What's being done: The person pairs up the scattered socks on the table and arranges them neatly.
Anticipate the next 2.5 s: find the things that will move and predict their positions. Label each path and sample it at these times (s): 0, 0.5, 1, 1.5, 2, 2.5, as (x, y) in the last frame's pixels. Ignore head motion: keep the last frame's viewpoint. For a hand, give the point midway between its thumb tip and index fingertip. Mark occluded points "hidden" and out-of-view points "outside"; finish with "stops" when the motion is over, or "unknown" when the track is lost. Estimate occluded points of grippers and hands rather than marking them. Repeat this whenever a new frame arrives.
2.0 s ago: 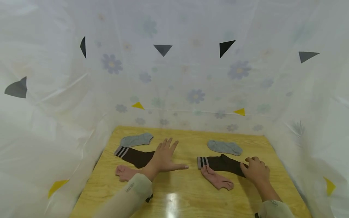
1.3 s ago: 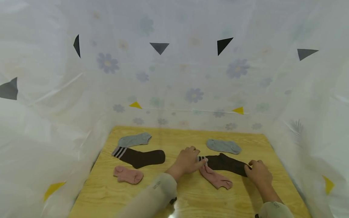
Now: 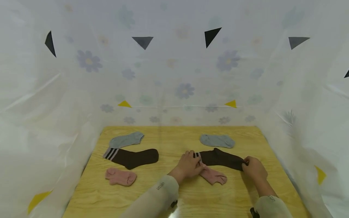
dark brown sock with striped cuff: (218, 157) (218, 157) (218, 157) (218, 157) (218, 155) (213, 151)
left hand: (203, 164) (202, 164) (201, 165) (202, 164) (203, 157) (196, 149)
right hand: (246, 163) (246, 164) (246, 164) (246, 164) (245, 160) (240, 155)

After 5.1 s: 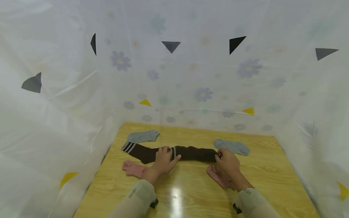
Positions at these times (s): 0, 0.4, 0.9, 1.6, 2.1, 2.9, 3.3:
left hand: (179, 153) (179, 154) (179, 154) (179, 155) (179, 156) (179, 154) (174, 147)

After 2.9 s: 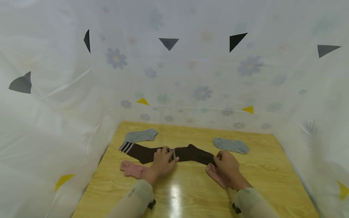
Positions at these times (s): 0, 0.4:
left hand: (178, 154) (173, 147)
right hand: (216, 158) (211, 152)

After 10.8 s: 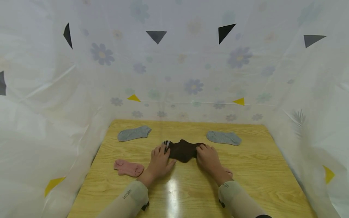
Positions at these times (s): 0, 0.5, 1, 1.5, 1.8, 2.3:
left hand: (174, 155) (174, 155) (174, 156) (174, 156) (175, 155) (184, 155)
right hand: (199, 151) (199, 153) (199, 155) (198, 155) (199, 154) (208, 154)

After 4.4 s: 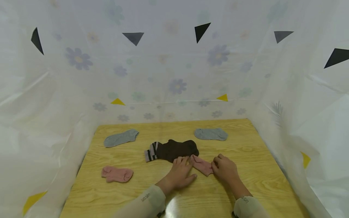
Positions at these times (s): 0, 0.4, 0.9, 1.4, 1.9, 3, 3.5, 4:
pink ankle sock: (203, 166) (202, 166) (201, 165) (195, 163) (189, 162) (179, 165) stops
left hand: (197, 167) (196, 166) (195, 165) (189, 162) (184, 162) (175, 164) stops
right hand: (215, 164) (215, 168) (213, 166) (207, 163) (202, 162) (193, 165) stops

